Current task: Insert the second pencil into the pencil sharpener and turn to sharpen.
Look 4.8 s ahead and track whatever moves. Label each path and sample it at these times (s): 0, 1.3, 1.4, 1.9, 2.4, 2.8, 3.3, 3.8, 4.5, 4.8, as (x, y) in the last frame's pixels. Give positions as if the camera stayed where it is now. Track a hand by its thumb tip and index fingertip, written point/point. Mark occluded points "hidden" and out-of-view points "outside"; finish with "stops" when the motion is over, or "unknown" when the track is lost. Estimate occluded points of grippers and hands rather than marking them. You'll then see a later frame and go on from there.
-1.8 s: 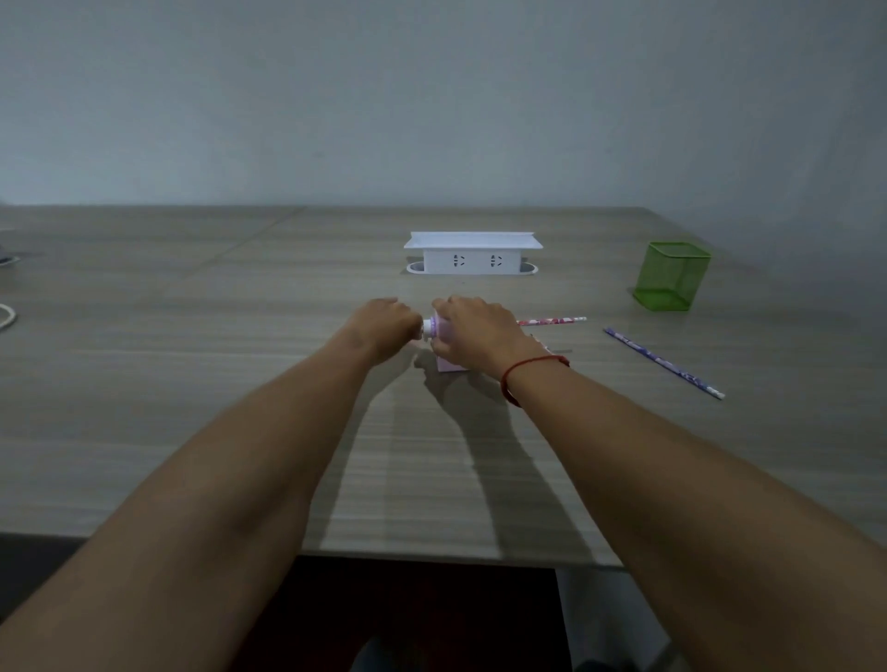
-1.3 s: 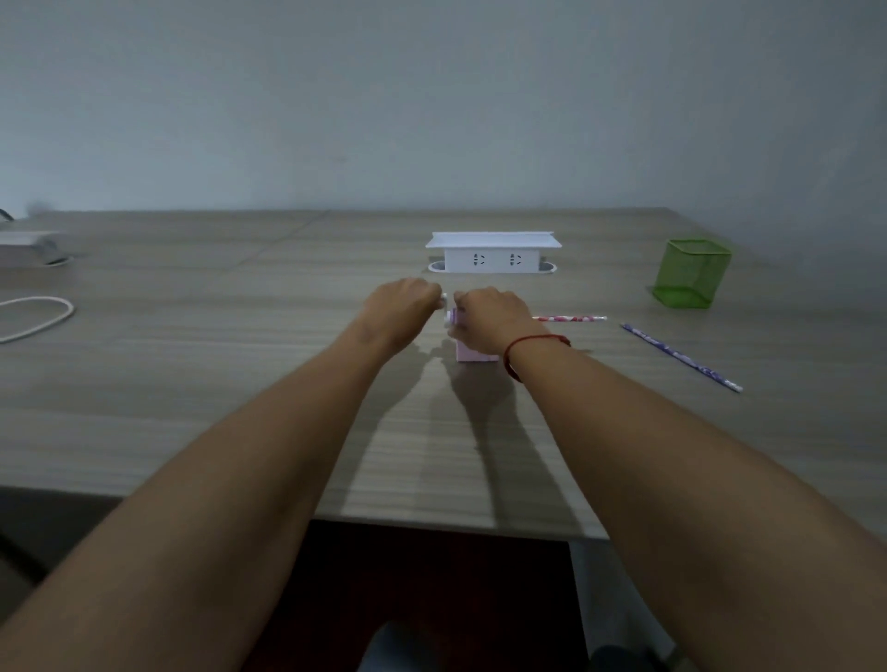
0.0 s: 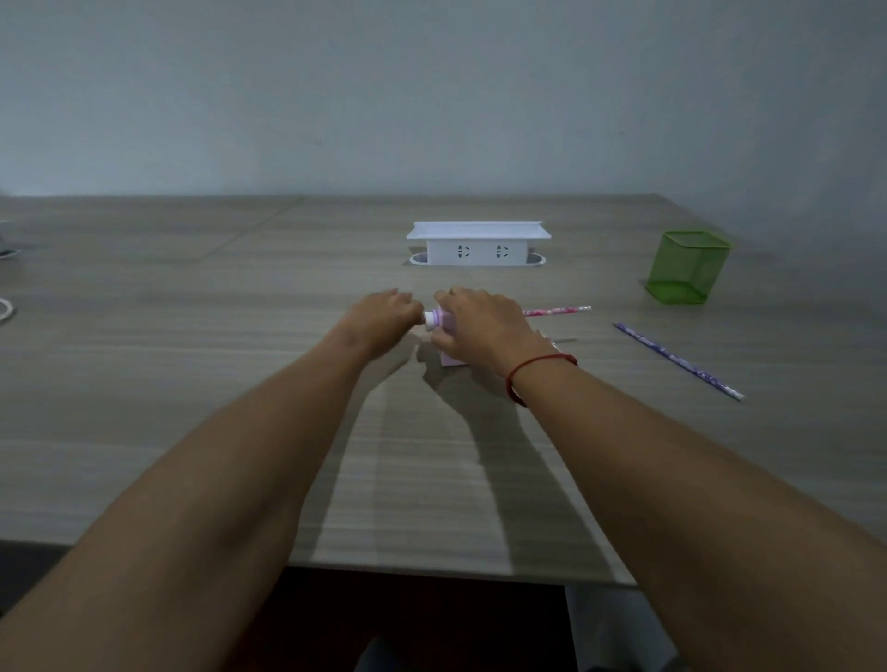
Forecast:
left hand: (405, 315)/(412, 312) (413, 359)/(416, 353) (419, 356)/(427, 347) (410, 321)/(412, 317) (404, 286)/(408, 283) (411, 311)/(414, 304) (417, 357)/(425, 346) (406, 311)/(411, 307) (417, 315)/(415, 310) (418, 358)/(417, 350)
right hand: (430, 321)/(438, 301) (437, 315)/(444, 306) (438, 315)/(446, 305) (433, 317)/(439, 298) (436, 314)/(440, 299) (435, 311)/(444, 305) (437, 313)/(443, 299) (434, 317)/(438, 298) (435, 304)/(449, 302) (441, 311)/(448, 300)

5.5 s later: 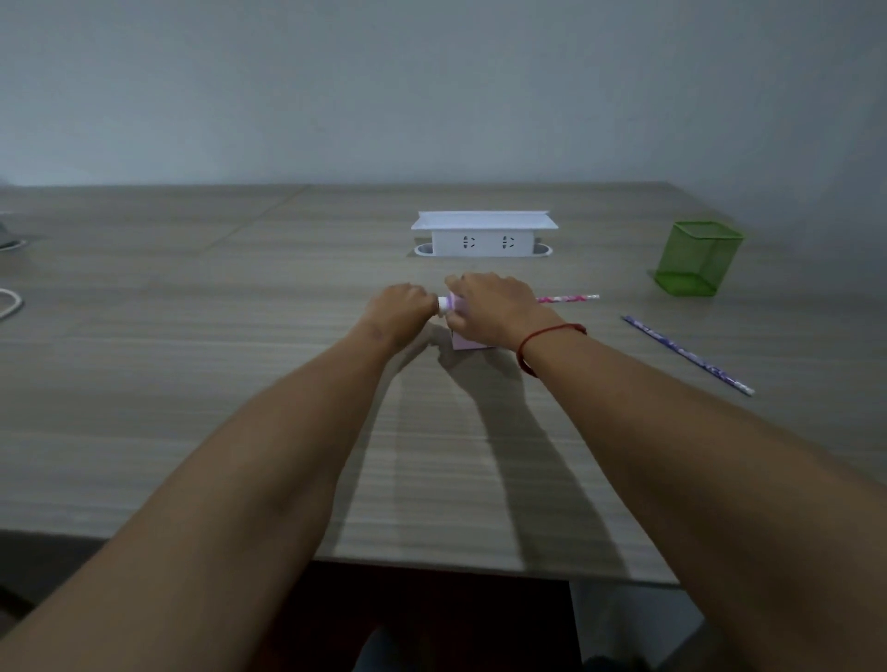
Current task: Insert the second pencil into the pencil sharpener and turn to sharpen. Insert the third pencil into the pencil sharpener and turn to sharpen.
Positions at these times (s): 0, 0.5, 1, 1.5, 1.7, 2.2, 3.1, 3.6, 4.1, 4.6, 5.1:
pink hand-crank pencil sharpener: (466, 320) (467, 322) (468, 321) (468, 319) (471, 320) (459, 327) (475, 335) (478, 336) (479, 336) (478, 335) (462, 342)
pink patterned pencil: (557, 299) (557, 299) (557, 299) (557, 299) (557, 299) (542, 320) (596, 353) (578, 359) (561, 375) (608, 408) (608, 408)
purple patterned pencil: (687, 355) (687, 355) (687, 355) (687, 355) (687, 355) (687, 355) (687, 355) (687, 355) (687, 355) (693, 356) (572, 323)
left hand: (417, 305)/(421, 303) (418, 281)/(425, 272) (427, 308)/(421, 307) (426, 335)/(429, 334) (422, 341)/(429, 337) (411, 339)/(420, 317) (461, 294)/(475, 309) (460, 298)/(475, 300) (461, 300)/(475, 303) (460, 299)/(470, 299) (446, 307)/(456, 306)
right hand: (445, 306)/(452, 293) (443, 295)/(452, 292) (444, 296)/(456, 295) (447, 298)/(457, 293) (451, 299)/(458, 289) (512, 321)/(489, 315) (565, 337)/(564, 334) (556, 342)/(563, 322) (545, 331)/(559, 334) (675, 353)/(673, 343) (570, 335)/(565, 314)

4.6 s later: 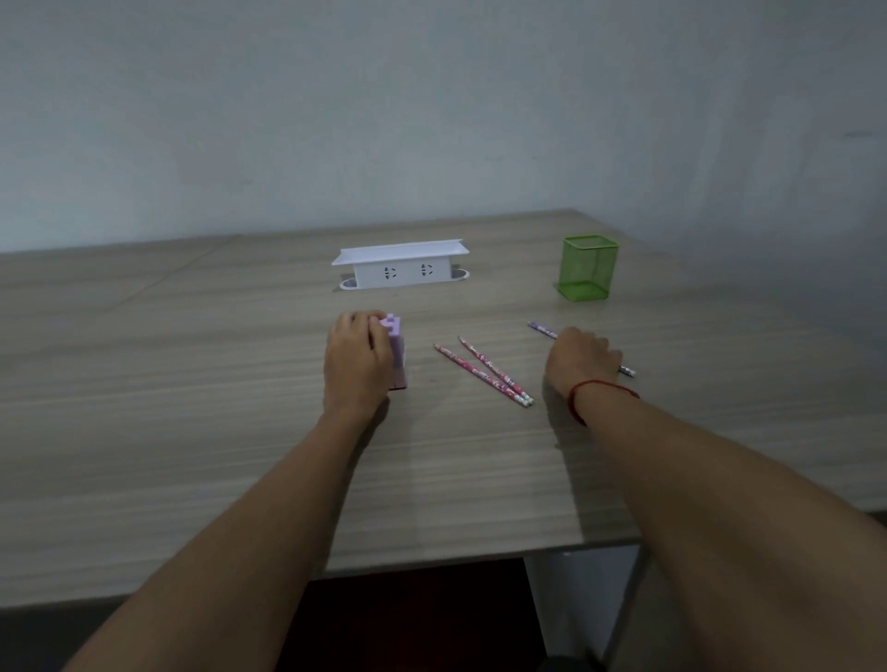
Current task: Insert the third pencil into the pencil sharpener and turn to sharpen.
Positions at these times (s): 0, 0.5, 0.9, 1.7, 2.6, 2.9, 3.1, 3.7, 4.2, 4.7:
pink hand-crank pencil sharpener: (389, 352) (372, 360) (355, 363) (353, 363) (352, 364) (352, 363) (352, 362) (362, 364) stops
purple patterned pencil: (582, 348) (469, 330) (438, 343) (415, 342) (445, 333) stops
left hand: (366, 319)/(379, 319) (351, 327)/(365, 327) (335, 329)/(351, 331) (341, 329)/(350, 333) (319, 389)/(334, 391) (335, 385)/(336, 392) (330, 387)/(335, 388) (308, 324)/(317, 314) (306, 356)/(308, 348) (322, 374)/(315, 370)
right hand: (569, 348)/(569, 340) (474, 342)/(470, 324) (448, 343)/(438, 338) (411, 335)/(414, 348) (354, 381)/(340, 321) (336, 356)/(351, 329) (337, 363)/(348, 336) (338, 354)/(349, 337) (337, 351)/(350, 332) (338, 349)/(354, 331)

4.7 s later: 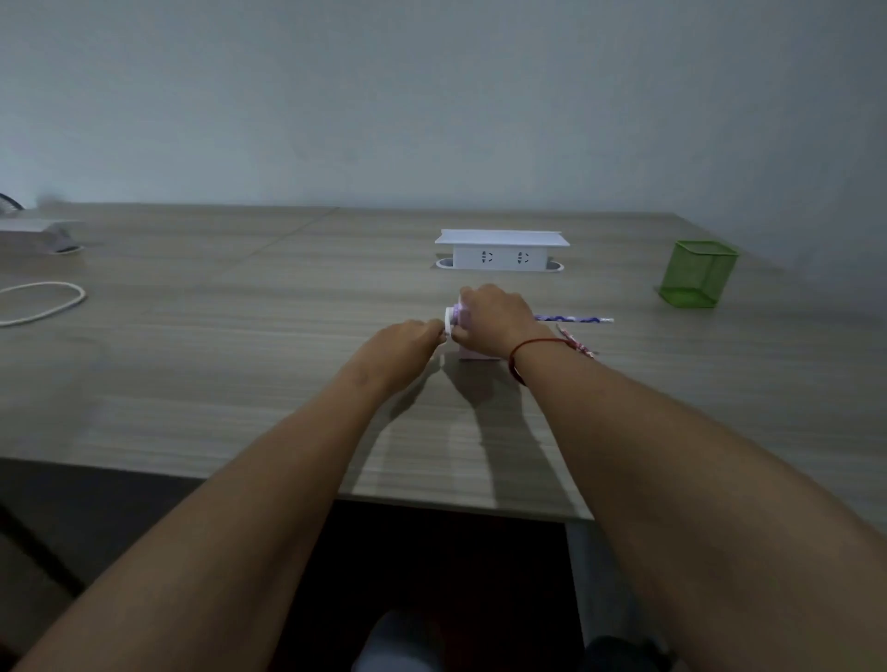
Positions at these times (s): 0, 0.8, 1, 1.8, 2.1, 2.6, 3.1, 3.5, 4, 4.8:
left hand: (437, 339)/(430, 335) (441, 337)/(442, 326) (430, 303)/(437, 298) (441, 350)/(438, 339) (434, 345)/(447, 339) (436, 344)/(444, 339) (435, 317)/(442, 318) (435, 277)/(444, 273) (417, 326)/(430, 319) (442, 340)/(455, 328)
right hand: (453, 318)/(466, 304) (451, 323)/(466, 302) (455, 321)/(464, 297) (457, 311)/(468, 299) (459, 311)/(468, 294) (462, 308)/(470, 296) (456, 313)/(467, 299) (460, 306)/(468, 291) stops

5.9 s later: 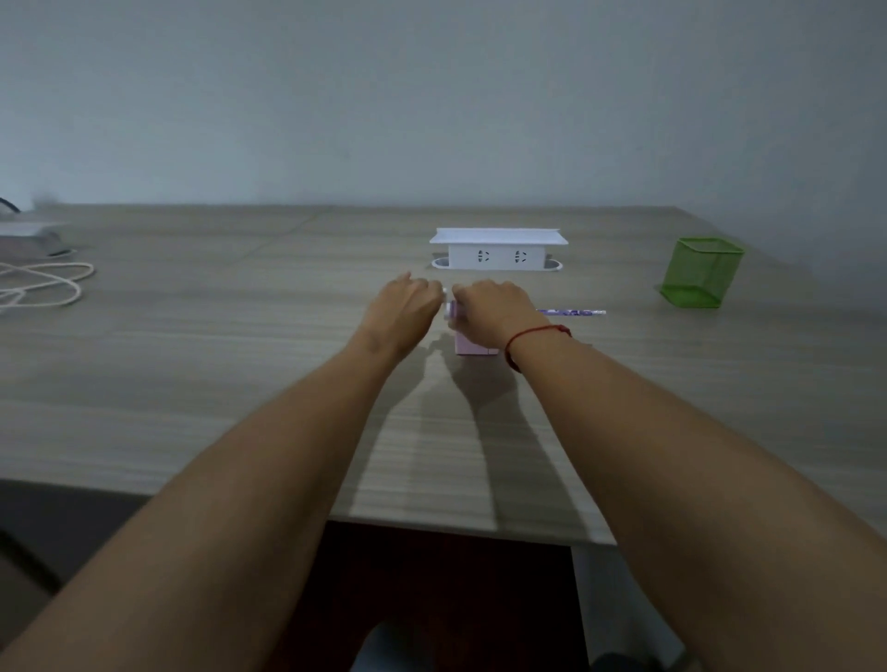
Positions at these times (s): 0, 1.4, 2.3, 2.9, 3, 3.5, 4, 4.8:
purple patterned pencil: (560, 312) (560, 312) (560, 312) (560, 312) (560, 312) (560, 312) (560, 312) (518, 317)
left hand: (409, 310)/(418, 308) (427, 286)/(434, 284) (423, 327)/(429, 325) (436, 333)/(440, 325) (433, 318)/(434, 317) (426, 298)/(427, 292) (427, 337)/(434, 329) (414, 350)/(419, 355)
right hand: (452, 300)/(464, 298) (453, 309)/(459, 287) (453, 301)/(464, 295) (451, 305)/(459, 291) (451, 307)/(457, 291) (451, 300)/(459, 294) (455, 301)/(464, 295) (524, 324)/(517, 333)

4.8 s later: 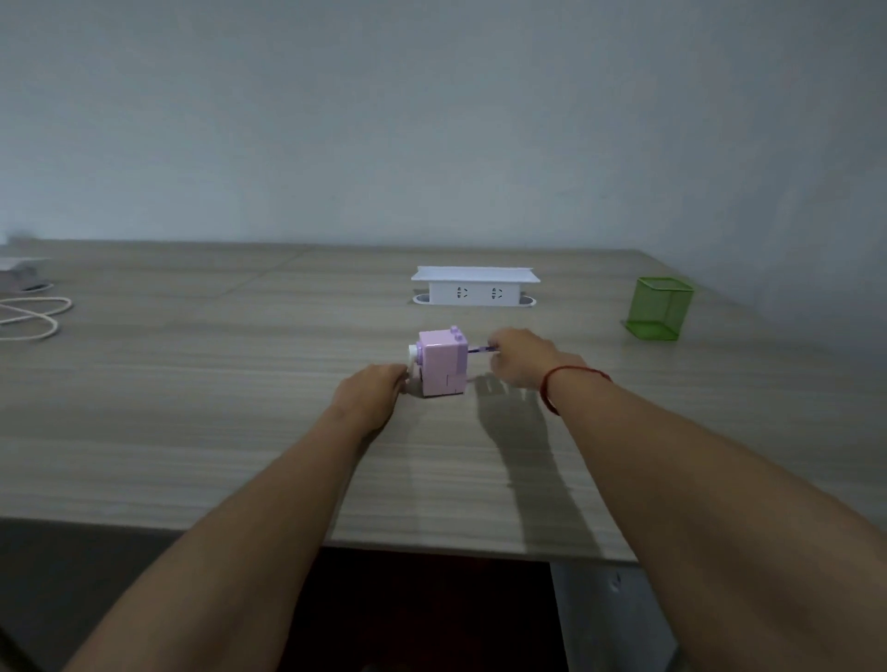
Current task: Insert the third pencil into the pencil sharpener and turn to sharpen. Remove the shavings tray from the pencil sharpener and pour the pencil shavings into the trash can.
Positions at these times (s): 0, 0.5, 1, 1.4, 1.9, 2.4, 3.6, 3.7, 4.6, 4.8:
pink hand-crank pencil sharpener: (441, 363) (438, 367) (443, 369) (434, 368) (463, 366) stops
purple patterned pencil: (493, 348) (486, 356) (497, 356) (567, 361) (595, 356) (584, 354) (588, 393) (588, 393) hidden hidden
translucent pink shavings tray: (455, 384) (455, 384) (455, 384) (455, 384) (455, 384) (455, 384) (455, 384) (455, 384) (497, 369) (503, 348)
left hand: (396, 381)/(401, 386) (445, 322)/(438, 351) (444, 324)/(440, 348) (437, 321)/(431, 346) (461, 323)/(457, 344) (462, 323)/(458, 344) (457, 317)/(461, 328) (455, 324)/(456, 331) (456, 327)/(452, 343) (465, 315)/(459, 311)
right hand: (499, 355)/(494, 363) (480, 353)/(469, 355) (489, 349)/(481, 354) (554, 356)/(549, 360) (583, 353)/(582, 350) (574, 350)/(577, 343) (466, 395)/(490, 346) (463, 396)/(488, 347) (501, 386)/(508, 369) (502, 361)/(511, 350)

